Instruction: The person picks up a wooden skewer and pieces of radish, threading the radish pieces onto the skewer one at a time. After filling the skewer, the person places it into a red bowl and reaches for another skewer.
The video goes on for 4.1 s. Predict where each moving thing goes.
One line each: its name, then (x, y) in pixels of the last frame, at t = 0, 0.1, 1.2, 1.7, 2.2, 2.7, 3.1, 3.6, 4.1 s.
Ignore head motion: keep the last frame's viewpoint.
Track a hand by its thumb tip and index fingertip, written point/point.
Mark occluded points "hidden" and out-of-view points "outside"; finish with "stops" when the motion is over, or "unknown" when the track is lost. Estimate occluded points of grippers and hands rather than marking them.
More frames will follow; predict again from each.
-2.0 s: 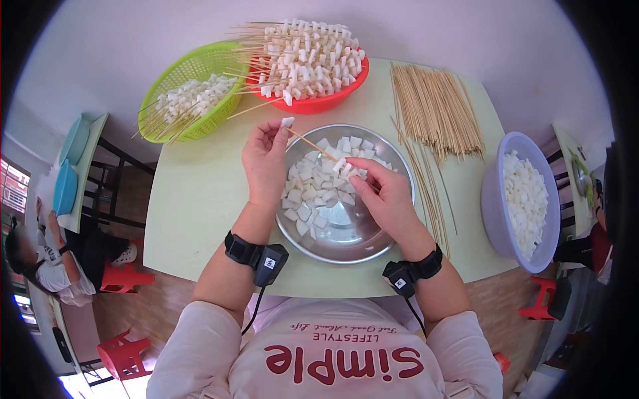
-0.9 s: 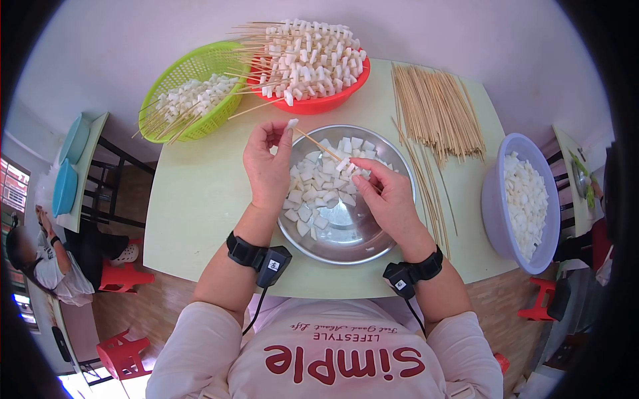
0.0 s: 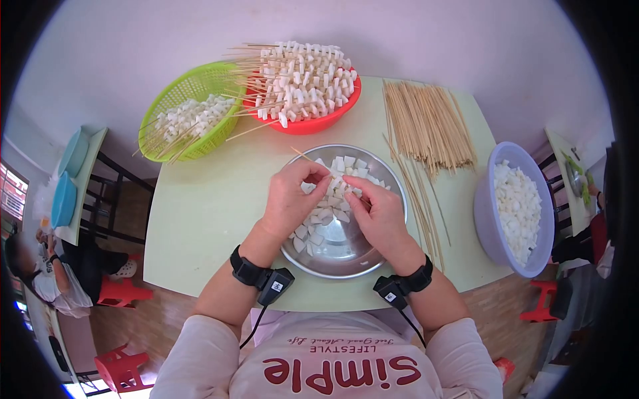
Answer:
white radish piece: hidden hidden hidden (287, 147) (287, 148) (287, 147) (291, 149) (298, 152) (322, 171)
left hand: (325, 180)/(323, 172) (327, 182)/(324, 173) (300, 165)/(296, 158) (285, 151)/(283, 145) (284, 151)/(280, 148) (284, 153)/(281, 149) (287, 155)/(284, 151) (295, 159)/(292, 153) (318, 176)/(315, 167)

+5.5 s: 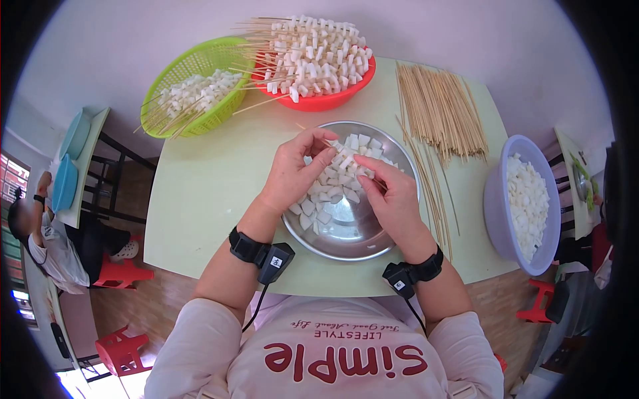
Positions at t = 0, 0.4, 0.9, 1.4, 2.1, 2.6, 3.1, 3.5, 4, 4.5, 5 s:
wooden skewer: (343, 158) (362, 143) (367, 142) (364, 143) (343, 156) stops
white radish piece: (334, 148) (351, 134) (358, 129) (354, 131) (333, 148) hidden hidden hidden hidden hidden hidden
white radish piece: hidden hidden hidden hidden (292, 123) (294, 125) (295, 121) (295, 121) (301, 124) (321, 136) (328, 138)
left hand: (331, 152)/(334, 141) (330, 167)/(328, 161) (332, 173)/(328, 162) (330, 165)/(331, 155) (294, 127)/(290, 122) (295, 129)/(290, 124) (293, 128)/(286, 118) (292, 128)/(287, 121) (298, 132)/(294, 124) (315, 144)/(311, 134) (322, 145)/(319, 137)
right hand: (362, 180)/(358, 158) (372, 168)/(372, 148) (375, 166)/(377, 145) (373, 166)/(375, 146) (362, 180)/(359, 159) stops

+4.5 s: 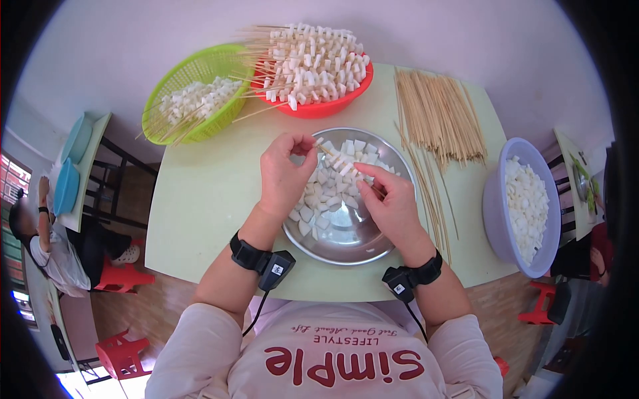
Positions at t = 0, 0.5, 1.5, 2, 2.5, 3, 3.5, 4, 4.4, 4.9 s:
wooden skewer: (343, 164) (342, 162) (358, 150) (356, 153) (343, 161) stops
white radish piece: (318, 143) (326, 145) (343, 133) (340, 136) (328, 148) stops
white radish piece: hidden hidden hidden (310, 143) (296, 132) (292, 129) (296, 130) (297, 130) (296, 131) (303, 132)
left hand: (313, 150)/(309, 141) (319, 152)/(317, 144) (323, 179)/(324, 169) (312, 150)/(310, 136) (293, 138)/(290, 130) (290, 134)/(285, 130) (291, 136)/(288, 132) (293, 139)/(289, 132) (296, 138)/(292, 130) (300, 141)/(296, 132)
right hand: (361, 187)/(358, 167) (361, 185)/(358, 165) (369, 175)/(369, 156) (368, 177)/(368, 157) (361, 185)/(358, 165) stops

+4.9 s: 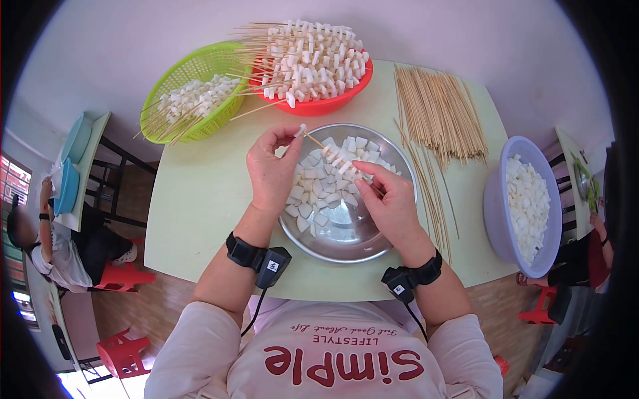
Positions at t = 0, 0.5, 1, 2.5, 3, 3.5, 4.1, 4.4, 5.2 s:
wooden skewer: (341, 161) (341, 159) (352, 152) (337, 162) stops
white radish piece: (327, 149) (327, 145) (338, 135) hidden hidden hidden hidden hidden hidden
white radish piece: (302, 130) (318, 138) (329, 127) (315, 144) stops
white radish piece: hidden hidden hidden (291, 128) (292, 129) (292, 129) (296, 132) (298, 132) (310, 137)
left hand: (298, 139)/(294, 130) (312, 146)/(310, 138) (308, 148)/(308, 137) (292, 136)/(283, 130) (292, 136)/(284, 131) (293, 137)/(284, 132) (297, 140)/(289, 134) (298, 141)/(291, 134) (306, 147)/(300, 138)

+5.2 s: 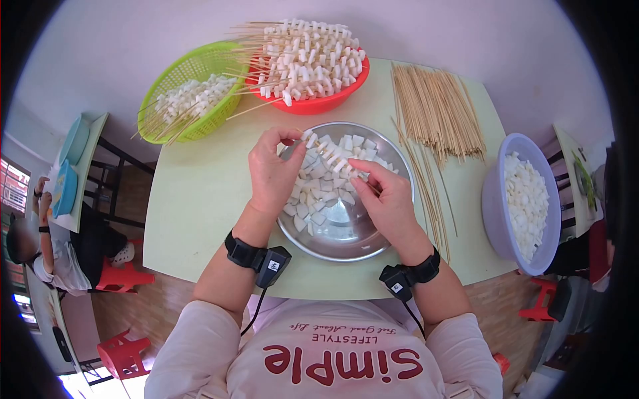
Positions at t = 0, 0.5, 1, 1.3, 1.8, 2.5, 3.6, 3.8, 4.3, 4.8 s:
white radish piece: (307, 136) (315, 125) (314, 126) (305, 137) stops
left hand: (302, 145)/(296, 137) (305, 162)/(307, 154) (313, 164)/(316, 154) (287, 133)/(285, 129) (283, 131)/(279, 126) (284, 131)/(280, 126) (293, 136)/(288, 130) stops

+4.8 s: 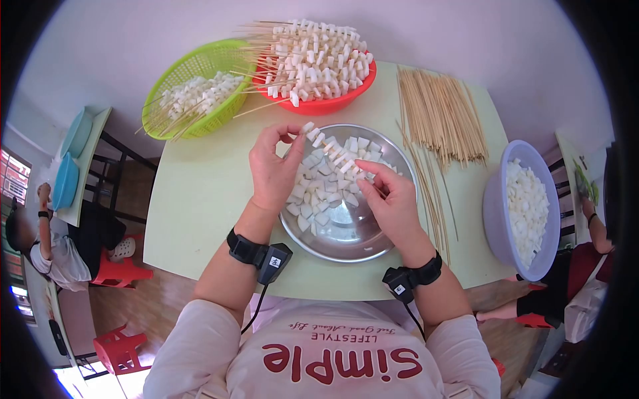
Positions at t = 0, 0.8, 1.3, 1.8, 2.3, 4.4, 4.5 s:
wooden skewer: (343, 161) (372, 133) (164, 87) (179, 92) hidden hidden hidden
left hand: (301, 137)/(296, 130) (378, 162)/(380, 145) (162, 106)/(161, 94) (182, 90)/(182, 84) (197, 82)/(193, 70) (306, 127)/(304, 121) (306, 127)/(305, 122)
right hand: (361, 185)/(360, 163) (377, 174)/(394, 136) (365, 177)/(384, 134) (363, 180)/(380, 137) (369, 177)/(383, 139) (358, 191)/(350, 170) unknown

